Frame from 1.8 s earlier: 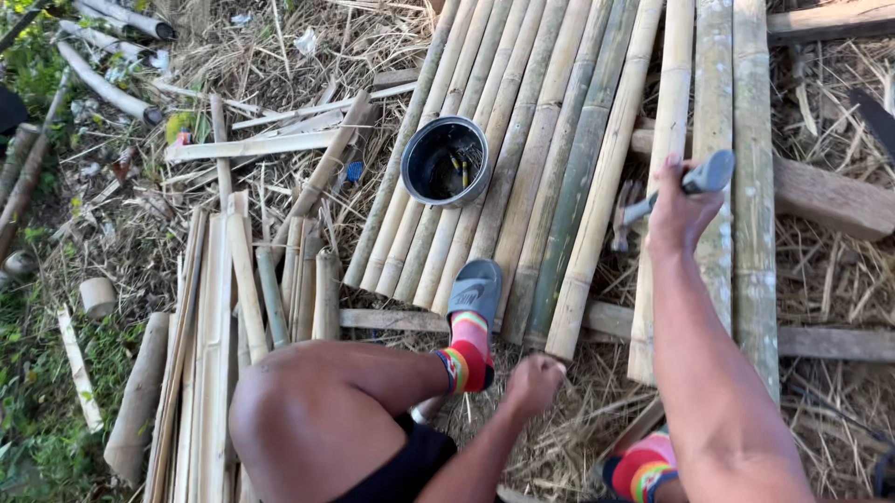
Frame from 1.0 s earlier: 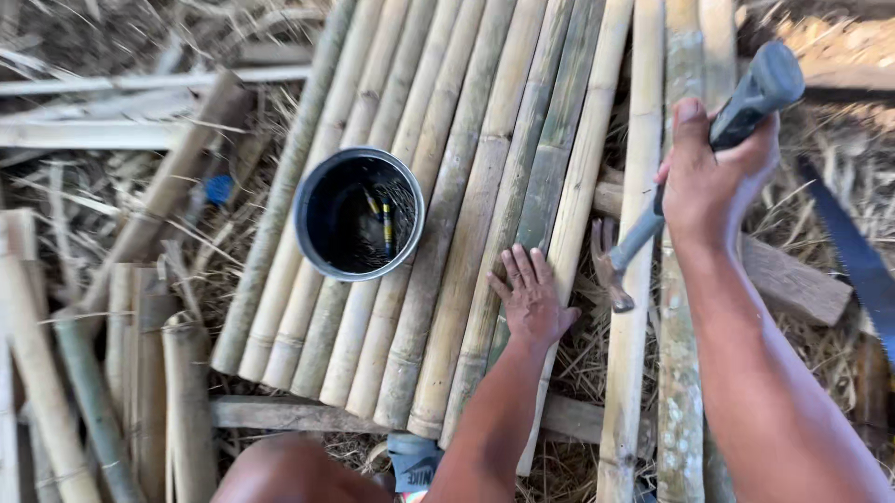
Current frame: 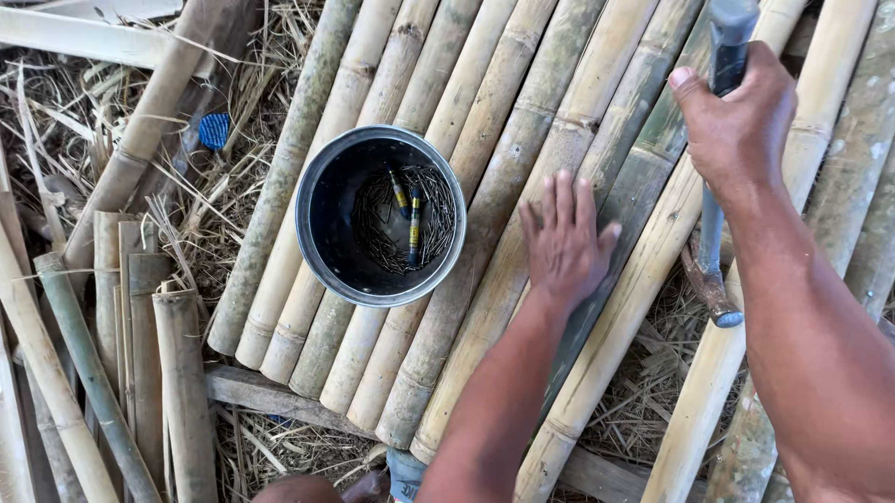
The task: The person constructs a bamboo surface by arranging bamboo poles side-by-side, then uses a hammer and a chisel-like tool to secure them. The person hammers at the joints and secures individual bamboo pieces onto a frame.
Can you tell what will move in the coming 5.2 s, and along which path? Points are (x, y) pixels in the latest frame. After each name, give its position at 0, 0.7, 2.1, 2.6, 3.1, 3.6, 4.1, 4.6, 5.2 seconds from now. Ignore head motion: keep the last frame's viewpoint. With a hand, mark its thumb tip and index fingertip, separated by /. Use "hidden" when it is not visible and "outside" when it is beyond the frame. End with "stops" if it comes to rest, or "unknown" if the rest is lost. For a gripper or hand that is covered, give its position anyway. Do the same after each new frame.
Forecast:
claw hammer with grey-blue handle: (719, 175) (647, 120) (791, 195) (631, 147) (778, 235) (716, 174) (749, 158) (690, 247) (703, 438)
left hand: (616, 227)/(584, 182) (602, 236)/(564, 187) (596, 232)/(553, 180) (597, 234)/(556, 183) (597, 227)/(554, 176) (602, 221)/(560, 168) (596, 213)/(557, 163) (605, 207)/(562, 161) (656, 314)/(602, 230)
right hand: (683, 77)/(715, 87) (626, 132)/(644, 126) (787, 125)/(816, 147) (615, 128)/(632, 119) (788, 184)/(818, 189) (666, 136)/(676, 149) (700, 117)/(720, 126) (666, 169)/(682, 158) (687, 408)/(694, 411)

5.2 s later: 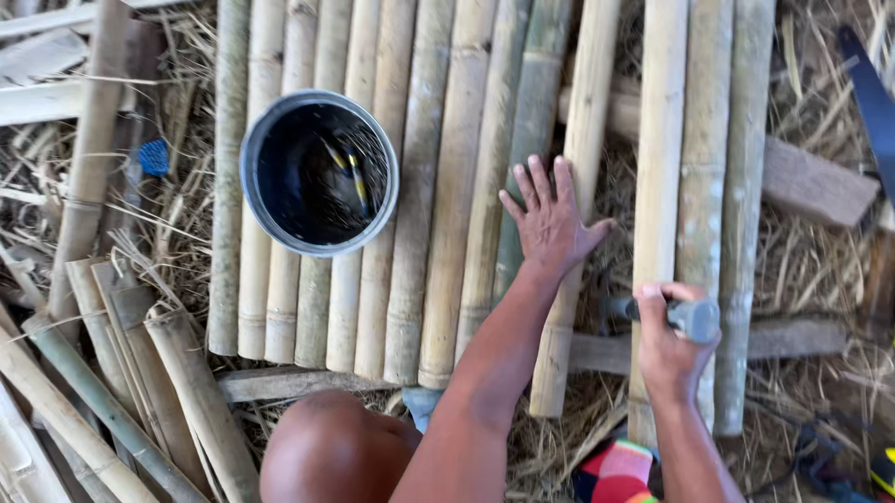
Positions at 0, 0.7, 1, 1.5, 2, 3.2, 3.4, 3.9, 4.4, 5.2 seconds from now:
claw hammer with grey-blue handle: (664, 313) (679, 354) (681, 336) (651, 366) (636, 382) (650, 103) (703, 117) (695, 195) (671, 138) (699, 55)
pale split bamboo slat: (583, 154) (610, 170) (611, 150) (591, 125) (595, 111) (600, 97) (596, 106) (597, 90) (590, 98) (589, 98)
left hand: (612, 224)/(551, 160) (575, 213)/(561, 154) (597, 217)/(564, 151) (595, 212)/(561, 152) (598, 210)/(562, 151) (595, 208)/(554, 155) (598, 211)/(566, 153) (603, 203)/(569, 149) (588, 201)/(569, 159) (580, 216)/(563, 177)
right hand: (646, 291)/(654, 293) (649, 332)/(657, 328) (657, 321)/(667, 313) (664, 408)/(685, 376) (641, 413)/(652, 387) (636, 218)/(660, 203) (646, 229)/(665, 225) (746, 286)/(749, 230) (677, 115)/(694, 113) outside

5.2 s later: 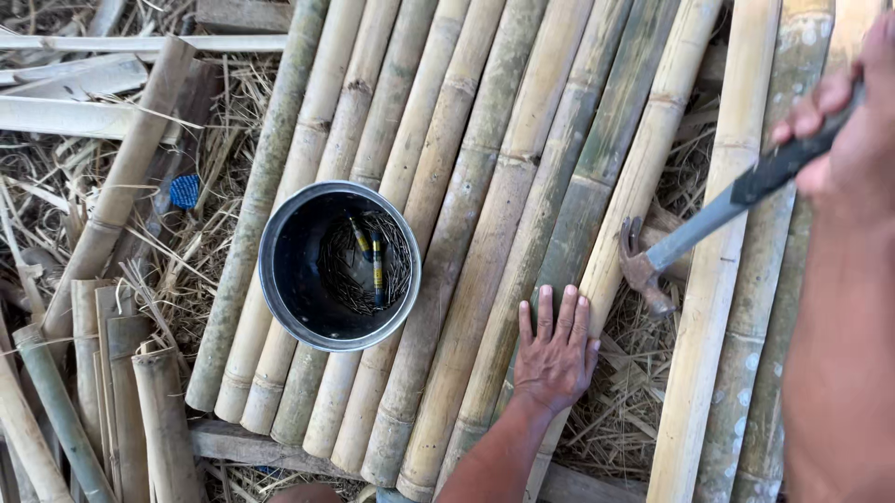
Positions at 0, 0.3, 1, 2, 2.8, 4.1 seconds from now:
claw hammer with grey-blue handle: (734, 200) (746, 345) outside outside outside (656, 359)
pale split bamboo slat: (618, 231) (624, 221) (603, 303) (598, 260) (601, 271) (612, 278)
left hand: (595, 338)/(581, 294) (595, 333)/(581, 290) (617, 449)/(644, 435) (550, 453)/(549, 446) (549, 455)/(547, 437) (579, 466)/(564, 456)
right hand: (889, 60)/(860, 104) outside/(889, 331) outside outside outside (634, 420)/(664, 381)

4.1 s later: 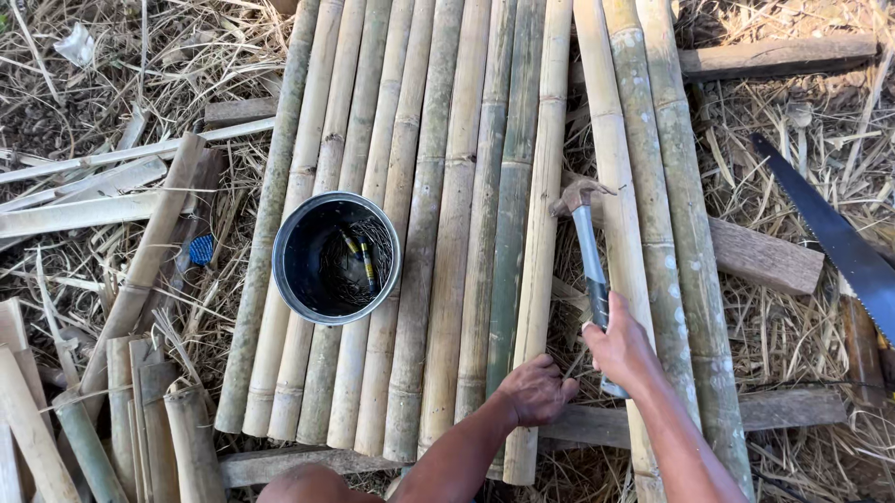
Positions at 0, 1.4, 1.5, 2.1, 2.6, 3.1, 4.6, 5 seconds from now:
claw hammer with grey-blue handle: (593, 272) (580, 315) (578, 319) (568, 331) (582, 261) (573, 254) (590, 272) (590, 272)
pale split bamboo slat: (543, 217) (534, 198) stops
left hand: (567, 395)/(555, 393) (343, 257)/(328, 260) (326, 240)/(327, 244) (326, 262)/(329, 268) (330, 238)/(317, 229) (337, 243)/(338, 233) (366, 229)/(371, 230) (355, 229)/(356, 227)
right hand: (586, 322)/(607, 292) (585, 365)/(603, 345) (582, 367)/(601, 345) (562, 378)/(583, 358) (574, 303)/(589, 297) (572, 294)/(590, 287) (570, 310)/(579, 307) (567, 310)/(580, 306)

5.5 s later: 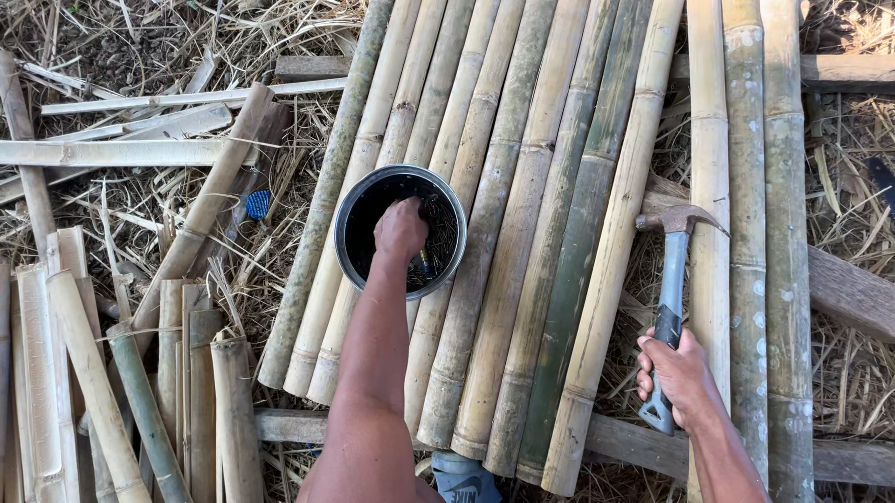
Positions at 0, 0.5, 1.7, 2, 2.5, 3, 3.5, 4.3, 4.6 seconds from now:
claw hammer with grey-blue handle: (670, 300) (669, 298) (635, 318) (629, 322) (635, 327) (670, 274) (662, 269) (682, 278) (691, 273)
small metal nail: hidden hidden (483, 186) (615, 190) (621, 194) stops
left hand: (414, 218)/(419, 202) (425, 224)/(419, 221) (487, 191)/(488, 181) (621, 190)/(621, 186) (624, 191)/(623, 187) (622, 196)/(624, 191) (624, 196)/(623, 190) (622, 299)/(590, 249) (621, 297)/(591, 247)
right hand: (639, 339)/(651, 337) (639, 340)/(649, 336) (612, 354)/(623, 352) (607, 359)/(615, 357) (612, 361)/(620, 366) (649, 326)/(665, 326) (654, 311)/(670, 313) (657, 327)/(676, 324) (662, 316)/(680, 318)

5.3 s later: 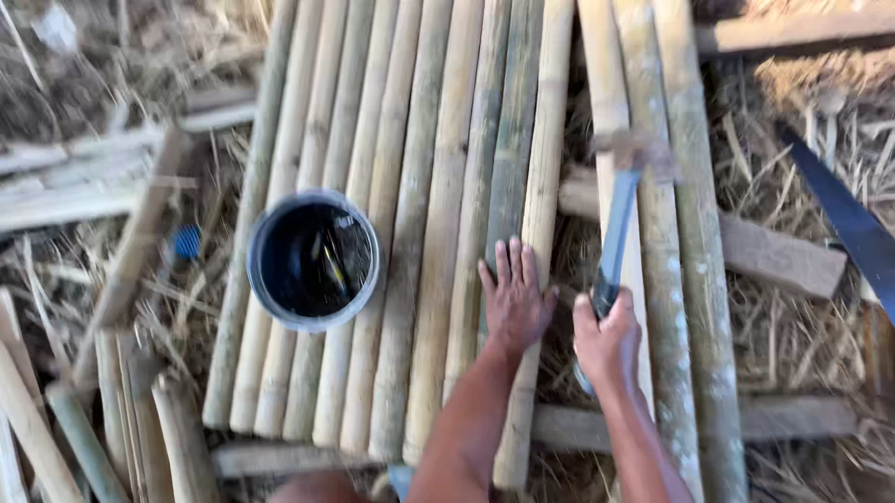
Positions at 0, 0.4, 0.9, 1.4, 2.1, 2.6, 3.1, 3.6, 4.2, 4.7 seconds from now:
claw hammer with grey-blue handle: (613, 251) (613, 271) (606, 254) (627, 234) (609, 247) (626, 282) (641, 238) (656, 221) (638, 233) (603, 250)
left hand: (554, 287)/(519, 245) (560, 291)/(525, 247) (558, 280)/(529, 241) (555, 279)/(529, 241) (562, 274)/(537, 236) (551, 289)/(516, 233) (557, 287)/(529, 231) stops
right hand: (574, 298)/(587, 297) (573, 309)/(584, 312) (589, 305)/(612, 299) (596, 290)/(613, 288) (601, 287)/(616, 286) (611, 331)/(627, 324) (617, 295)/(641, 297) (622, 280)/(637, 286) (606, 291)/(628, 289) (582, 292)/(597, 294)

